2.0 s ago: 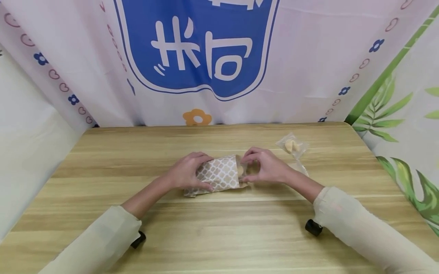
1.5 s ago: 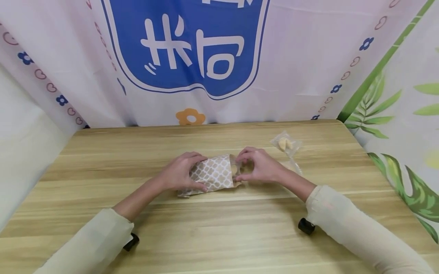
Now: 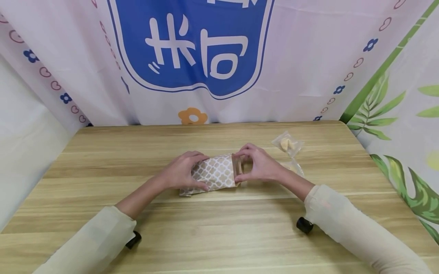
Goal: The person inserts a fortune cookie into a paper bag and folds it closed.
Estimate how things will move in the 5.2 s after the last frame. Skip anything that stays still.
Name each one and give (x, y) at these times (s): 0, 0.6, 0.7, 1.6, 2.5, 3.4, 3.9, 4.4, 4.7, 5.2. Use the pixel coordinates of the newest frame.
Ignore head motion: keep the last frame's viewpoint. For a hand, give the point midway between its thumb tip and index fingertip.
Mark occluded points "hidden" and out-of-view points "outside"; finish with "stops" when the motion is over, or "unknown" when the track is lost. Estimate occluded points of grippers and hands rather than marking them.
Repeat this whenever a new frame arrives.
right hand: (228, 168) (228, 168) (228, 168) (226, 166) (234, 164) (259, 151) (267, 145) (274, 142) (278, 141) (280, 143)

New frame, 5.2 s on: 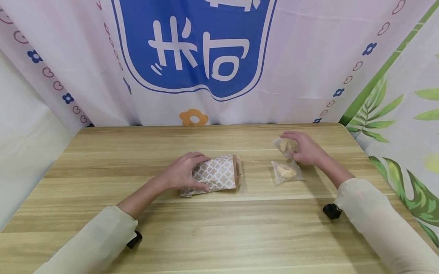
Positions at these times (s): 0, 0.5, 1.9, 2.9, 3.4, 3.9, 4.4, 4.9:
wrapped fortune cookie: (287, 146) (284, 145) (282, 147) (280, 145) (275, 143) (268, 145) (264, 148) (261, 151)
right hand: (281, 144) (282, 143) (280, 147) (279, 145) (274, 145) (268, 145) (265, 148) (262, 150)

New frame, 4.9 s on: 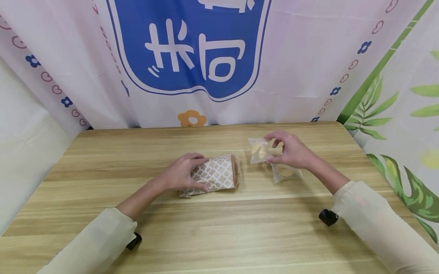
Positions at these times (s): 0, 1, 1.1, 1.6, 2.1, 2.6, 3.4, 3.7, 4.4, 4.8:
wrapped fortune cookie: (259, 151) (254, 156) (254, 156) (252, 156) (251, 160) (250, 161) (248, 162) (248, 162) (245, 164) (244, 165)
right hand: (260, 150) (255, 154) (255, 155) (254, 155) (252, 158) (252, 160) (251, 161) (250, 162) (247, 163) (245, 164)

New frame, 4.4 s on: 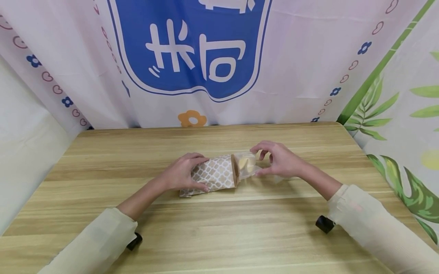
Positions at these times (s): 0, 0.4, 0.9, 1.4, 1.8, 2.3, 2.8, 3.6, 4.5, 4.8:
wrapped fortune cookie: (246, 164) (244, 165) (241, 169) (239, 169) (237, 169) (236, 170) (236, 171) (237, 170) hidden hidden
right hand: (248, 163) (245, 164) (239, 167) (236, 167) (233, 169) (233, 169) (231, 170) (231, 169) stops

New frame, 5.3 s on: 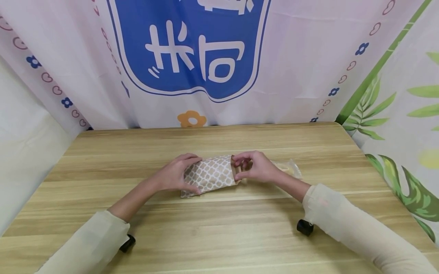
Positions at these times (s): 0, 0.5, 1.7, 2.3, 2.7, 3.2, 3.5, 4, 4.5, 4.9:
wrapped fortune cookie: (287, 170) (287, 170) (287, 170) (287, 170) (287, 170) (287, 170) (287, 170) (280, 169) (280, 172) (280, 174)
right hand: (227, 170) (227, 169) (232, 164) (247, 160) (258, 159) (266, 161) (269, 166) (271, 166) (268, 162) (275, 170)

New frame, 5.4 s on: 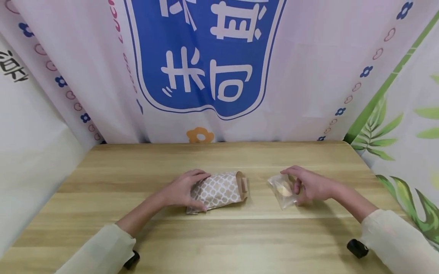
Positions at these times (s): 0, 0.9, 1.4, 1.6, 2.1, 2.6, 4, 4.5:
wrapped fortune cookie: (285, 190) (279, 188) (272, 186) (270, 185) (263, 184) (260, 183) (253, 186) (249, 187)
right hand: (282, 188) (277, 186) (273, 184) (269, 183) (262, 181) (257, 180) (250, 182) (247, 181)

